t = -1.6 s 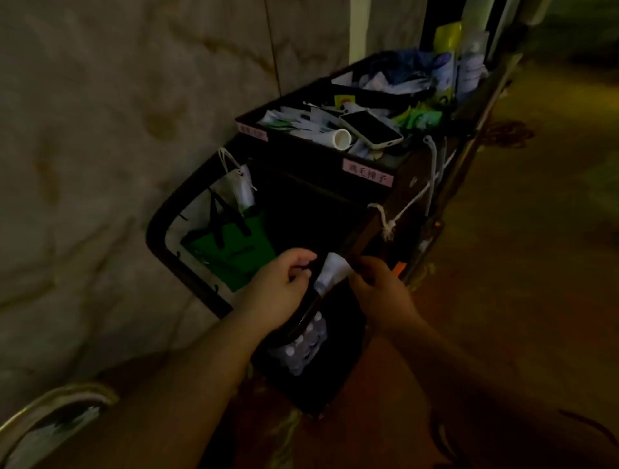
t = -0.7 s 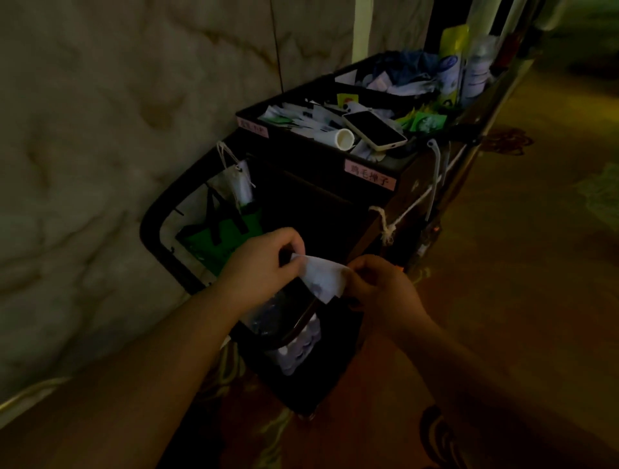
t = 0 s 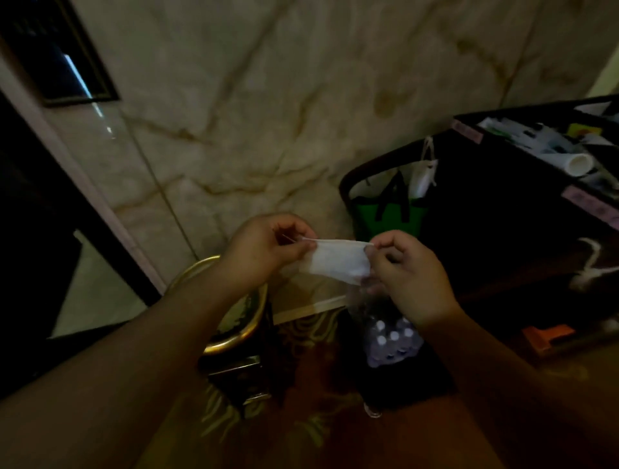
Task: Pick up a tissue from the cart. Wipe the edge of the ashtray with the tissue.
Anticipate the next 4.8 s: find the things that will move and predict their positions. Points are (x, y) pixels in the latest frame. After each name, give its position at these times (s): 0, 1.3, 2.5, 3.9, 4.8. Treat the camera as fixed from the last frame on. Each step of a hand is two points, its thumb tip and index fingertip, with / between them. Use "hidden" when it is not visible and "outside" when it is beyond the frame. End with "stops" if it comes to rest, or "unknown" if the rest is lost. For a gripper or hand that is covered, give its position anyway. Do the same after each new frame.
white tissue: (339, 260) (185, 273) (229, 316) (256, 292) (257, 309)
left hand: (310, 246)/(316, 241) (162, 269)/(163, 267) (213, 309)/(213, 307) (206, 289)/(204, 290) (151, 322)/(147, 314)
right hand: (367, 248)/(370, 253) (204, 253)/(203, 256) (243, 304)/(242, 308) (249, 286)/(251, 278) (258, 301)/(256, 300)

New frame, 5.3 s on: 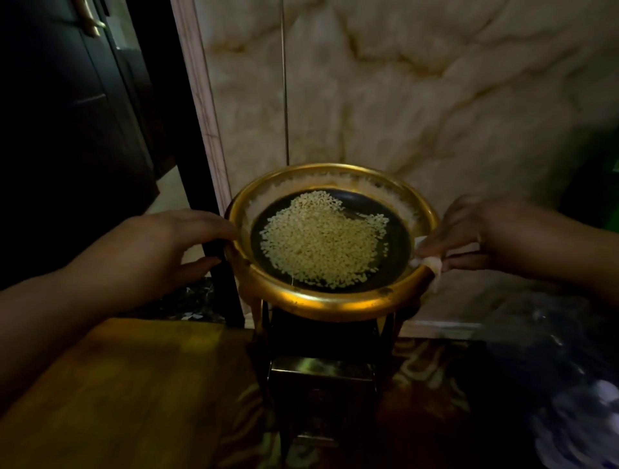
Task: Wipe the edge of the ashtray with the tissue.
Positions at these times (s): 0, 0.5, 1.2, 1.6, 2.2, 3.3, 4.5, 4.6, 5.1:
white tissue: (415, 270) (402, 294) (381, 304) (367, 310) (272, 305) (223, 259) (413, 286) (422, 272) (433, 253)
left hand: (215, 269)/(243, 232) (216, 286)/(247, 240) (216, 297)/(242, 245) (212, 290)/(240, 244) (216, 274)/(237, 242) (204, 279)/(218, 225) (218, 279)/(235, 228) stops

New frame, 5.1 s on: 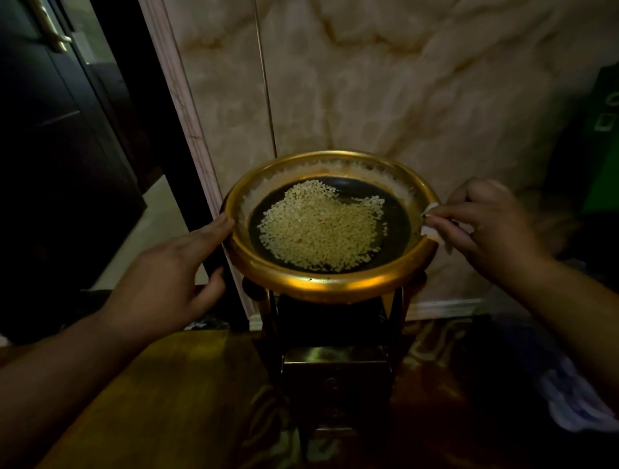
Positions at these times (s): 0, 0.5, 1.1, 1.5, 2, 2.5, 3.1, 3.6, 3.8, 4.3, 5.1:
white tissue: (433, 225) (311, 292) (231, 251) (215, 233) (219, 212) (216, 233) (362, 254) (416, 220) (415, 222) (421, 201) (391, 168)
left hand: (224, 275)/(232, 222) (217, 271)/(230, 220) (192, 286)/(197, 243) (192, 277)/(201, 236) (180, 271)/(197, 238) (200, 262)/(212, 236) (224, 281)/(235, 233) (223, 286)/(238, 237) (222, 287)/(238, 237) (223, 289)/(239, 236) (226, 290)/(237, 237)
right hand: (431, 217)/(429, 214) (308, 277)/(312, 271) (214, 227)/(228, 220) (211, 219)/(220, 216) (204, 219)/(223, 209) (213, 233)/(223, 230) (374, 270)/(369, 262) (430, 223)/(424, 222) (433, 225)/(424, 219) (437, 202)/(426, 197) (406, 161)/(400, 168)

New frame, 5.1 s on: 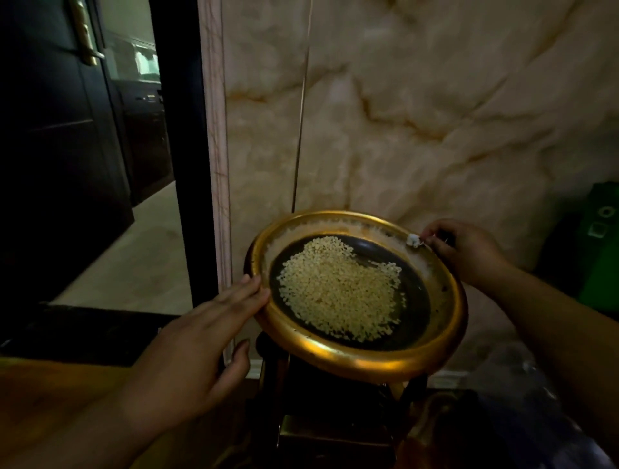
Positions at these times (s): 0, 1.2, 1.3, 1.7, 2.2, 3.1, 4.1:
white tissue: (414, 241) (332, 209) (318, 208) (267, 222) (244, 261) (243, 273) (311, 341)
left hand: (251, 353)/(268, 294) (247, 356)/(268, 295) (247, 352)/(268, 294) (244, 348)/(263, 292) (244, 355)/(263, 295) (216, 346)/(235, 330) (244, 333)/(264, 271)
right hand: (428, 237)/(423, 243) (342, 207)/(339, 210) (329, 205)/(325, 209) (276, 215)/(270, 218) (245, 250)/(237, 254) (233, 275)/(246, 272) (309, 354)/(316, 350)

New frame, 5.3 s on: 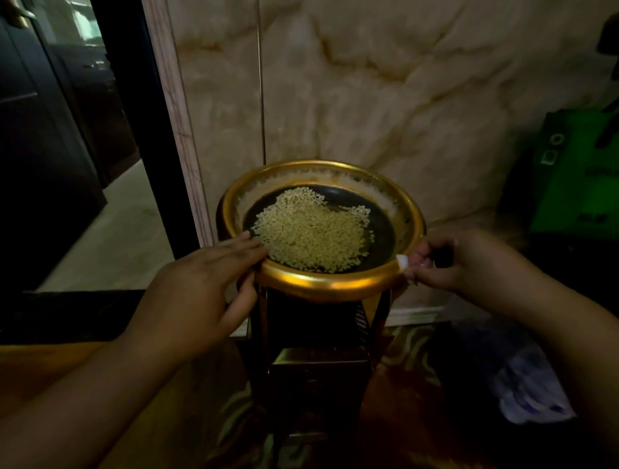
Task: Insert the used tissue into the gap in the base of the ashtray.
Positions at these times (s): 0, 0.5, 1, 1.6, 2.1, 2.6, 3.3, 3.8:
white tissue: (404, 263) (425, 298) (363, 373) (347, 357) (335, 333) (331, 318) (328, 315) hidden
left hand: (252, 285)/(265, 254) (281, 316)/(291, 281) (365, 398)/(371, 351) (341, 367)/(343, 355) (333, 338)/(333, 337) (324, 326)/(323, 322) (315, 324)/(315, 318) (324, 305)/(315, 301)
right hand: (405, 279)/(413, 276) (431, 310)/(438, 309) (372, 382)/(368, 366) (350, 362)/(349, 340) (335, 337)/(339, 337) (333, 322)/(339, 324) (334, 318)/(339, 321) (336, 303)/(338, 293)

